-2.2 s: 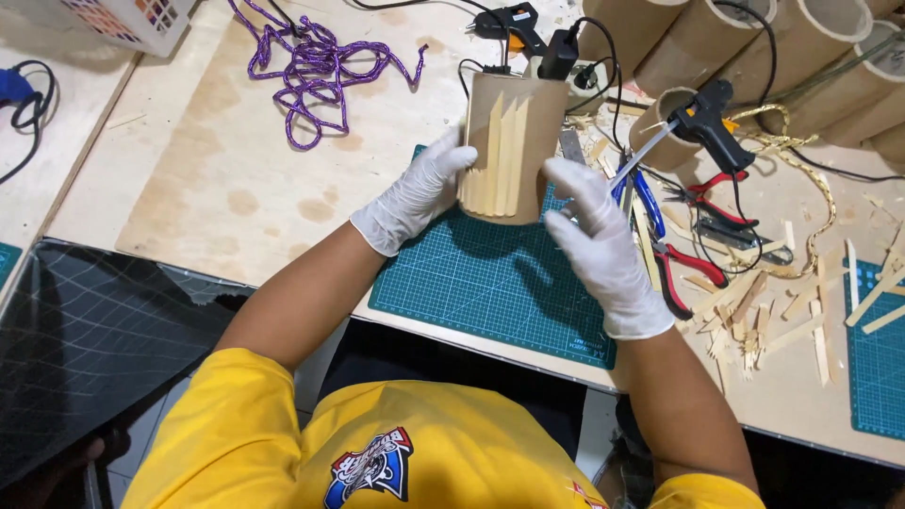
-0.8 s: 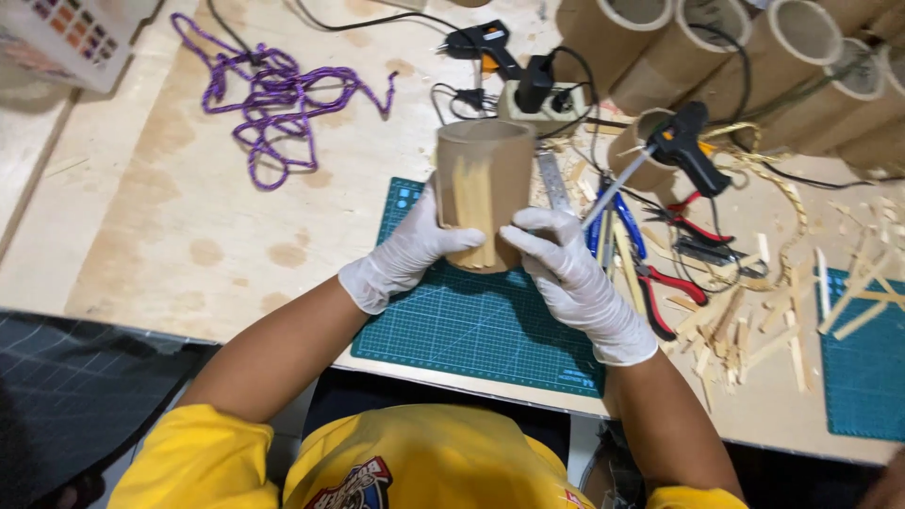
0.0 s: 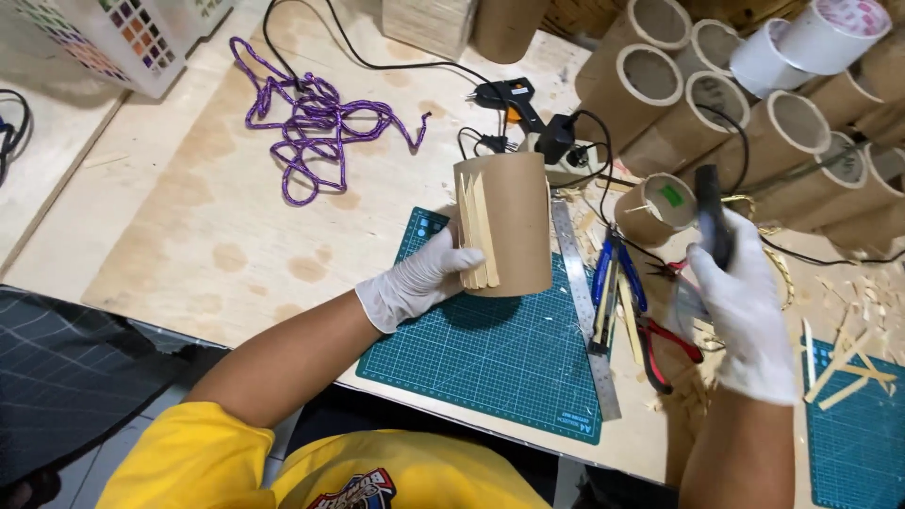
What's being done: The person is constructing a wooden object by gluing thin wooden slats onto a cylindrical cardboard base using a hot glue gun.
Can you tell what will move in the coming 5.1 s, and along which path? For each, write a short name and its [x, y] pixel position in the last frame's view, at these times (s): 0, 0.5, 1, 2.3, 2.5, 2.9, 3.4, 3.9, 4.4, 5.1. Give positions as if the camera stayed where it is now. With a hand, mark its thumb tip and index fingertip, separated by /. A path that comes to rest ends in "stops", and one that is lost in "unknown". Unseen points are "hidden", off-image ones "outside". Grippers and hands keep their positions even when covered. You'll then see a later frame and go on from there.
cardboard cylinder with wooden slats: [505, 225] [496, 224] [490, 209] [497, 218] [498, 217] [497, 214] [496, 215] [496, 213] [494, 213] [491, 204]
black hot glue gun with glue stick: [711, 218] [635, 313] [571, 305] [571, 311] [569, 315] [567, 313] [564, 312] [564, 312] [564, 310] [555, 308]
left hand: [482, 253]/[505, 202] [463, 253]/[496, 204] [484, 247]/[468, 191] [490, 260]/[472, 190] [491, 260]/[474, 193] [494, 257]/[473, 192] [493, 254]/[470, 190] [492, 255]/[468, 192] [492, 257]/[469, 187] [495, 258]/[465, 173]
right hand: [696, 248]/[707, 213] [620, 339]/[587, 305] [586, 322]/[569, 285] [541, 347]/[547, 322] [550, 344]/[549, 322] [550, 346]/[554, 310] [562, 332]/[562, 305] [547, 344]/[558, 306] [554, 343]/[561, 307] [552, 338]/[555, 314]

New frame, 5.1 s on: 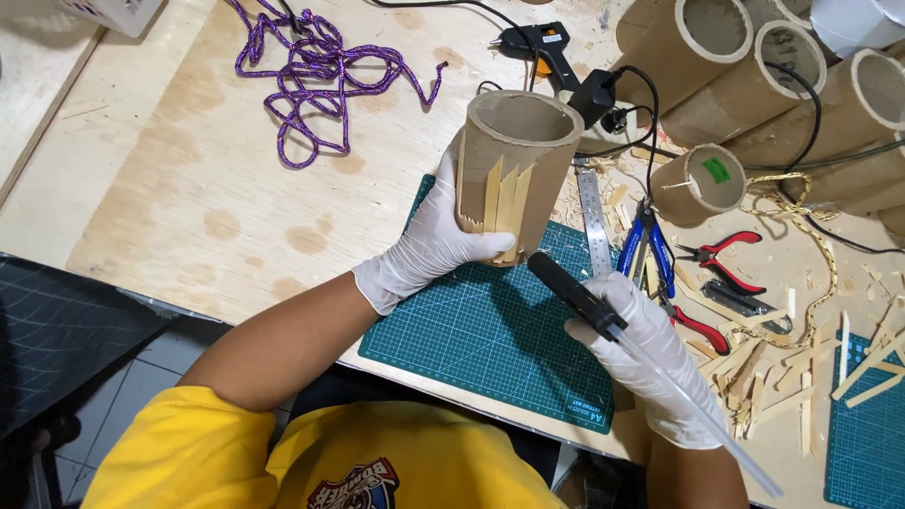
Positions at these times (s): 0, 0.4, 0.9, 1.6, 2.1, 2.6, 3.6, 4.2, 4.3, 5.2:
cardboard cylinder with wooden slats: [513, 178] [507, 174] [499, 157] [520, 173] [525, 185] [521, 200] [525, 195] stops
black hot glue gun with glue stick: [577, 296] [651, 257] [744, 194] stops
short wooden slat piece: hidden hidden hidden hidden [763, 379] [664, 363] [539, 254] [535, 258] stops
left hand: [514, 241]/[485, 139] [510, 229]/[486, 146] [496, 209]/[473, 124] [517, 229]/[502, 140] [521, 239]/[509, 146] [516, 241]/[493, 167] [533, 244]/[495, 162] [534, 249]/[499, 159] stops
right hand: [571, 328]/[577, 302] [658, 297]/[649, 262] [758, 233]/[793, 187] [762, 416]/[765, 391] [767, 400]/[759, 369] [667, 367]/[683, 351] [529, 278]/[544, 264] [543, 270]/[546, 257] stops

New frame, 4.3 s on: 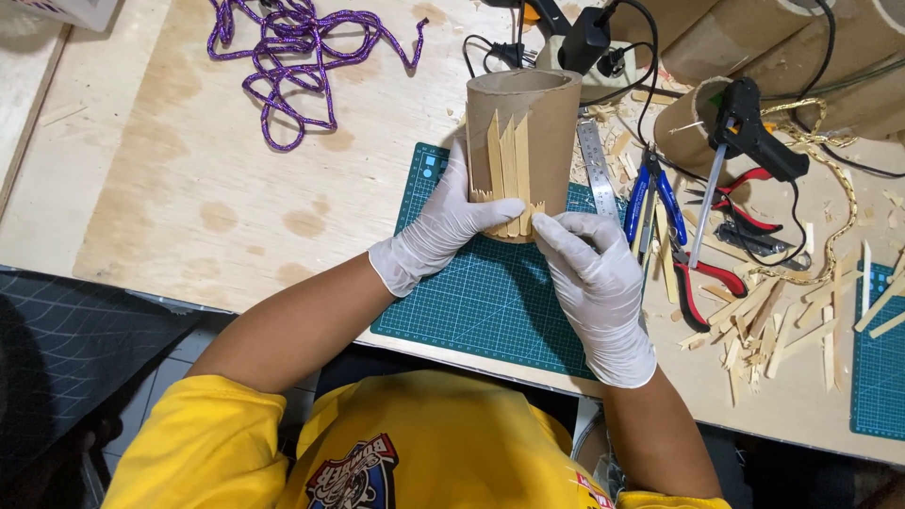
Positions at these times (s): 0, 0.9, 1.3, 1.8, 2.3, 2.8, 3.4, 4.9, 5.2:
black hot glue gun with glue stick: [749, 130] [749, 130] [749, 130] [749, 130] [738, 123] [745, 145] [605, 241] [594, 238] [596, 238]
short wooden slat piece: [530, 219] [530, 222] [533, 217] [530, 227] [516, 209] [517, 209] [515, 205] [519, 209] [521, 210]
left hand: [530, 206]/[484, 118] [528, 212]/[489, 122] [525, 201]/[487, 122] [525, 228]/[487, 121] [503, 202]/[508, 128] [509, 210]/[493, 129] [526, 203]/[474, 112] [525, 211]/[472, 116] [527, 211]/[472, 115]
right hand: [541, 230]/[542, 215] [540, 232]/[547, 210] [552, 233]/[550, 204] [569, 265]/[561, 207] [729, 172]/[769, 114] [747, 188]/[750, 130] [578, 273]/[582, 238] [587, 271]/[581, 245] [584, 269]/[579, 252]

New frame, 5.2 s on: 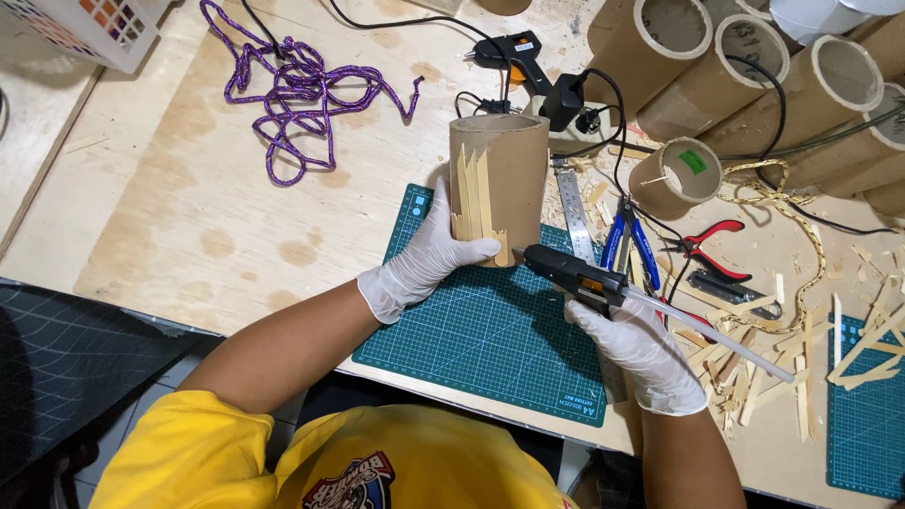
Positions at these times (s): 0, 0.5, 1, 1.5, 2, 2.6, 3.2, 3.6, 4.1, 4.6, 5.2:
cardboard cylinder with wooden slats: [498, 189] [496, 189] [499, 189] [498, 188] [498, 188] [498, 189] [495, 190] [491, 186] [481, 177] [496, 176] [492, 189]
black hot glue gun with glue stick: [574, 277] [572, 274] [576, 274] [576, 277] [575, 276] [576, 277] [575, 283] [658, 242] [719, 185] stops
right hand: [562, 306]/[559, 289] [551, 300]/[556, 280] [567, 306]/[562, 287] [567, 309]/[561, 284] [564, 308]/[557, 282] [568, 307]/[560, 284] [571, 305]/[567, 288] [652, 281]/[664, 228] [718, 237]/[754, 191] [765, 411]/[767, 388] [735, 385]/[759, 365]

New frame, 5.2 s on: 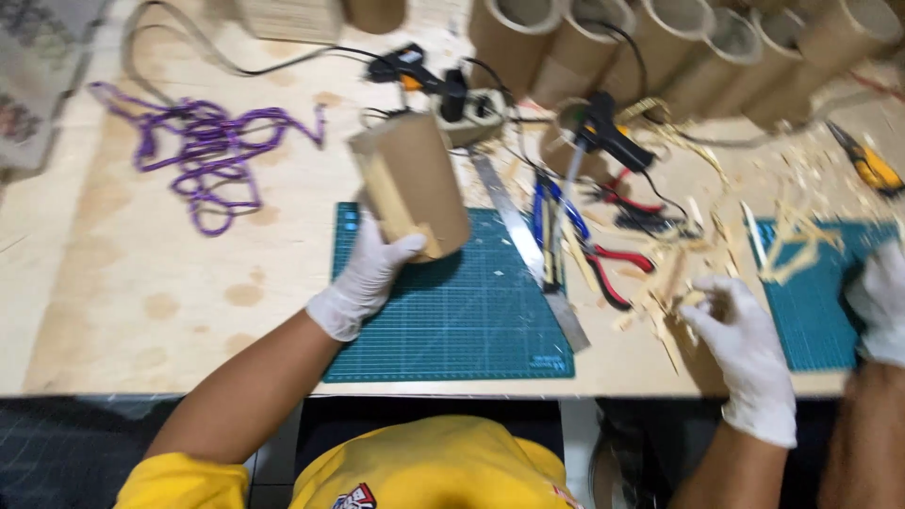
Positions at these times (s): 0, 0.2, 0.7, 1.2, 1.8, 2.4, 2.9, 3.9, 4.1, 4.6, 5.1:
cardboard cylinder with wooden slats: [410, 188] [419, 193] [432, 196] [440, 201] [437, 197] [436, 196] [434, 194] [438, 191] stops
short wooden slat piece: [428, 240] [434, 242] [441, 243] [446, 249] [448, 245] [449, 245] [447, 244] hidden hidden hidden hidden
short wooden slat piece: [690, 298] [628, 265] [505, 220] [463, 234] [454, 231] [452, 231] [449, 231] [457, 249] [457, 247] [460, 253] [465, 254]
left hand: [422, 239]/[386, 179] [424, 238]/[402, 183] [442, 241]/[404, 180] [451, 248]/[405, 179] [449, 241]/[399, 181] [450, 243]/[398, 185] [449, 236]/[393, 185] [455, 251]/[398, 170] [456, 253]/[400, 171] stops
right hand: [681, 309]/[695, 286] [617, 282]/[630, 247] [504, 226]/[507, 201] [469, 252]/[467, 250] [459, 253]/[458, 241] [458, 255]/[452, 243] [462, 254]/[444, 244] [464, 240]/[456, 231] [464, 238]/[460, 235] [463, 240]/[459, 235] [472, 236]/[467, 247]

